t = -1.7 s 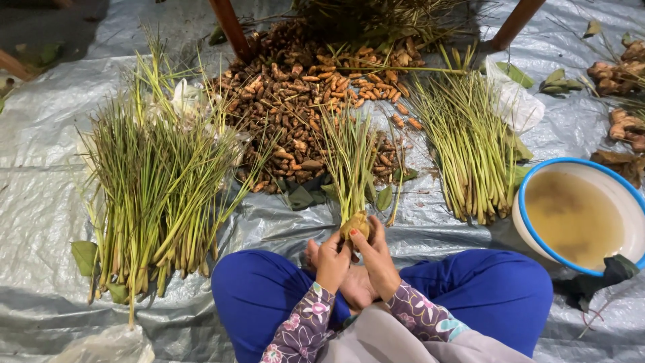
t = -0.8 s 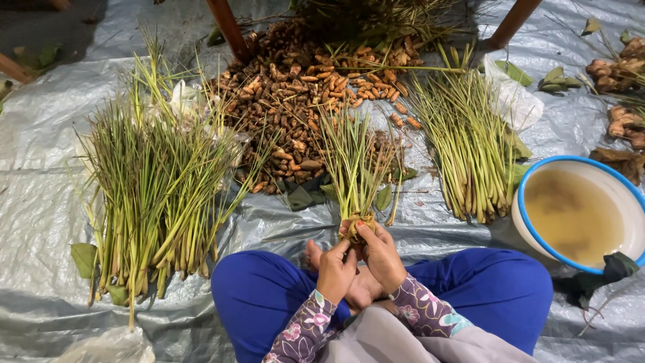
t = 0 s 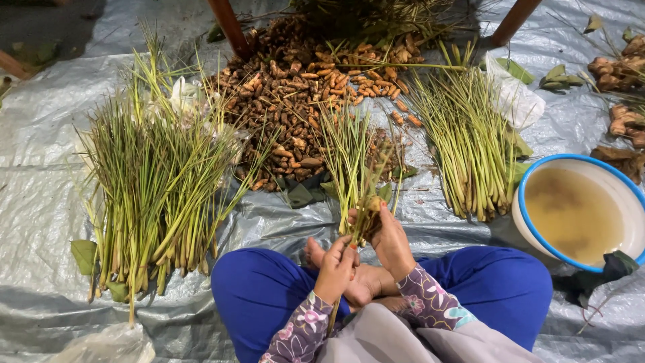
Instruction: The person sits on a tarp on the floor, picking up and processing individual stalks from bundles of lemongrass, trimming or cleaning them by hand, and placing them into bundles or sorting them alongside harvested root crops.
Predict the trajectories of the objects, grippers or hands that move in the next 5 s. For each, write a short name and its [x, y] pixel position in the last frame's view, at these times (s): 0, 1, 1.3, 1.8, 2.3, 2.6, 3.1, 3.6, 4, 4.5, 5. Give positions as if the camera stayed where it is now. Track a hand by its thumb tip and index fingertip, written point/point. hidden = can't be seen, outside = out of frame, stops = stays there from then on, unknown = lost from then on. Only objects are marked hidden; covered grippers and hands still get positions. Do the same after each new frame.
yellow-brown wiping cloth: [368, 218] [359, 225] [357, 222] [362, 222] [373, 224] [376, 224] [378, 229] [349, 235] [374, 206] [360, 228] [361, 233]
lemongrass stalk: [354, 244] [346, 253] [343, 252] [346, 249] [356, 254] [357, 258] [339, 261] [339, 257] [345, 255] [341, 246] [349, 252]
left hand: [353, 247]/[357, 238] [354, 243]/[355, 243] [352, 240]/[353, 242] [353, 242]/[352, 239] [362, 254]/[362, 256] [359, 262]/[357, 266] [350, 251]/[345, 248] [353, 249]/[353, 243] [358, 249]/[358, 245] [345, 233]/[349, 238] [354, 239]/[354, 245]
right hand: [383, 204]/[361, 202] [361, 214]/[352, 216] [364, 205]/[350, 214] [352, 228]/[350, 232] [369, 217]/[362, 217] [372, 215]/[361, 218] [381, 234]/[366, 214] [351, 239]/[349, 229] [368, 209]/[369, 203] [369, 224]/[356, 236] [360, 221]/[355, 222]

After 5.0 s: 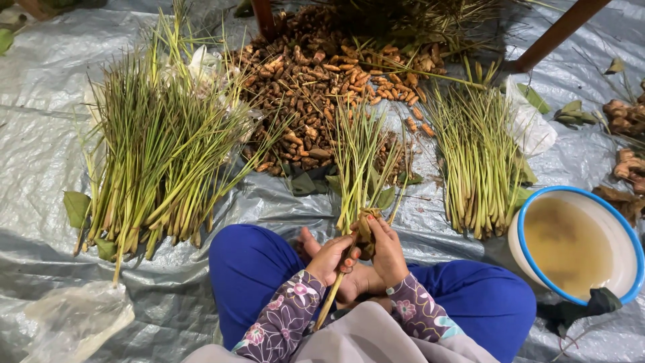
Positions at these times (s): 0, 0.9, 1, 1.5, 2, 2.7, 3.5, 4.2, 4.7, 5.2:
yellow-brown wiping cloth: [365, 230] [366, 216] [365, 218] [359, 227] [361, 227] [364, 160] [372, 154] [369, 157] [370, 160] [381, 158]
lemongrass stalk: [350, 246] [352, 244] [351, 246] [350, 251] [362, 255] [364, 186] [369, 190] [360, 179] [365, 186] [368, 185]
left hand: [357, 234]/[356, 240] [357, 241]/[364, 237] [355, 240]/[364, 239] [358, 247]/[365, 246] [366, 250]/[374, 253] [369, 179]/[375, 179] [375, 185]/[379, 190] [364, 170]/[370, 163] [367, 188]/[375, 178] [365, 193]/[370, 186]
right hand: [366, 217]/[360, 218] [369, 220]/[369, 219] [367, 223]/[368, 221] [365, 229]/[363, 228] [365, 230]/[363, 229] [367, 164]/[363, 162] [376, 150]/[370, 157] [380, 160]/[364, 171] [376, 160]/[363, 165] [387, 153]/[374, 155]

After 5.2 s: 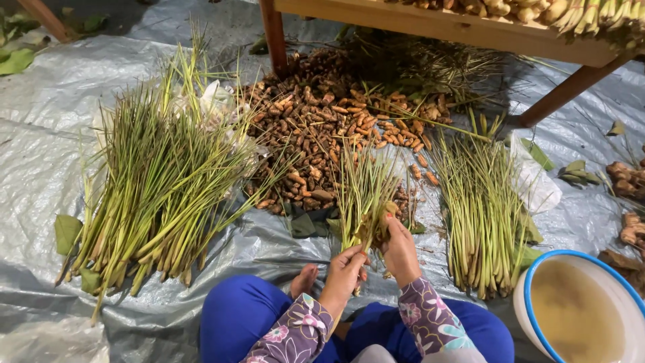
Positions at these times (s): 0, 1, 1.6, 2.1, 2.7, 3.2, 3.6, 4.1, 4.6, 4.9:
yellow-brown wiping cloth: [382, 221] [370, 228] [372, 227] [375, 226] [384, 221] [367, 228] [381, 224] [390, 220] [377, 226] [364, 231]
lemongrass stalk: [367, 247] [362, 252] [361, 253] [365, 255] [369, 255] [356, 253] [369, 254] [372, 256] [347, 250] [353, 252]
left hand: [364, 255]/[369, 247] [366, 255]/[369, 241] [365, 249]/[373, 248] [372, 256]/[369, 271] [371, 257]/[370, 269] [360, 247]/[367, 236] [370, 259]/[380, 252] [371, 264]/[378, 265] [351, 244]/[355, 236] [354, 247]/[364, 242]
right hand: [388, 217]/[375, 216] [374, 226]/[367, 222] [367, 223]/[366, 218] [383, 220]/[375, 216] [400, 208]/[382, 205] [364, 233]/[364, 231] [383, 221]/[379, 217] [393, 214]/[390, 209] [398, 214]/[373, 213] [369, 228]/[363, 224]

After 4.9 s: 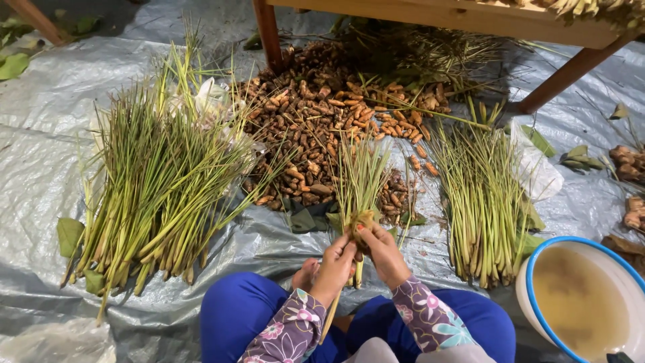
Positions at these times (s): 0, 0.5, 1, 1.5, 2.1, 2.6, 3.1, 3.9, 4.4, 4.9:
yellow-brown wiping cloth: [362, 225] [383, 219] [385, 215] [369, 224] [376, 223] [381, 221] [368, 225] [359, 226] [377, 224] [380, 222]
lemongrass stalk: [351, 246] [364, 248] [355, 244] [357, 250] [360, 251] [349, 241] [357, 243] [354, 224] [373, 227] [380, 206]
left hand: [352, 241]/[361, 236] [366, 252]/[375, 252] [355, 242]/[358, 247] [353, 243]/[370, 255] [367, 253]/[371, 261] [351, 237]/[361, 239] [361, 244]/[365, 252] [352, 242]/[359, 244] [363, 249]/[370, 254] [358, 251]/[367, 250]
right hand: [366, 222]/[361, 218] [384, 213]/[379, 211] [405, 205]/[384, 199] [364, 226]/[356, 226] [380, 216]/[367, 213] [398, 205]/[377, 198] [373, 217]/[363, 217] [352, 228]/[349, 228] [379, 213]/[373, 214] [390, 207]/[376, 208]

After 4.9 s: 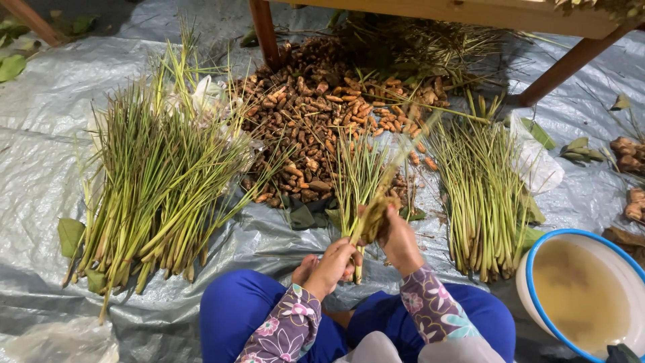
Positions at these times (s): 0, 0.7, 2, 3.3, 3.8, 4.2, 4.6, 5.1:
yellow-brown wiping cloth: [377, 218] [369, 221] [366, 218] [355, 225] [357, 216] [356, 223] [371, 219] [381, 215]
lemongrass stalk: [377, 202] [384, 193] [372, 191] [365, 181] [360, 173] [368, 184] [378, 189] [386, 198]
left hand: [356, 247]/[365, 245] [358, 251]/[363, 257] [363, 246]/[369, 236] [357, 241]/[360, 234] [354, 238]/[359, 233] [355, 244]/[361, 239] [365, 253]/[365, 234] [371, 264]/[373, 251]
right hand: [387, 203]/[373, 203] [367, 216]/[366, 218] [362, 217]/[354, 210] [355, 230]/[345, 223] [347, 228]/[361, 220] [353, 228]/[350, 230] [371, 216]/[367, 213] [383, 209]/[377, 209]

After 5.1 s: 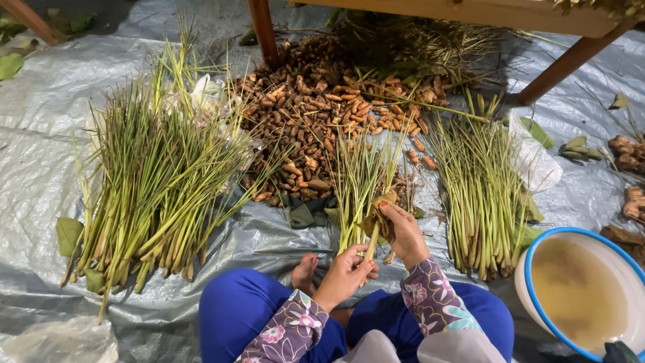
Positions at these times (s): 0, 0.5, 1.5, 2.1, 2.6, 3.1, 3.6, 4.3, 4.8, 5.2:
yellow-brown wiping cloth: [381, 214] [368, 219] [366, 217] [362, 218] [367, 218] [367, 219] [370, 216] [378, 214] [354, 226] [365, 220]
lemongrass stalk: [386, 197] [368, 211] [357, 233] [350, 251] [353, 252] [353, 257] [356, 254] [359, 252] [343, 258] [353, 254]
left hand: [372, 262]/[374, 249] [365, 250]/[368, 253] [355, 243]/[362, 254] [356, 238]/[357, 250] [357, 243]/[364, 256] [359, 242]/[362, 253] [361, 249]/[366, 262] [361, 251]/[366, 264] [352, 243]/[355, 253] [360, 247]/[364, 258]
right hand: [383, 208]/[378, 207] [365, 219]/[360, 222] [366, 217]/[361, 219] [360, 223]/[353, 222] [366, 219]/[361, 215] [365, 219]/[359, 217] [367, 216]/[363, 213] [380, 208]/[371, 209] [352, 232]/[347, 229] [364, 220]/[357, 220]

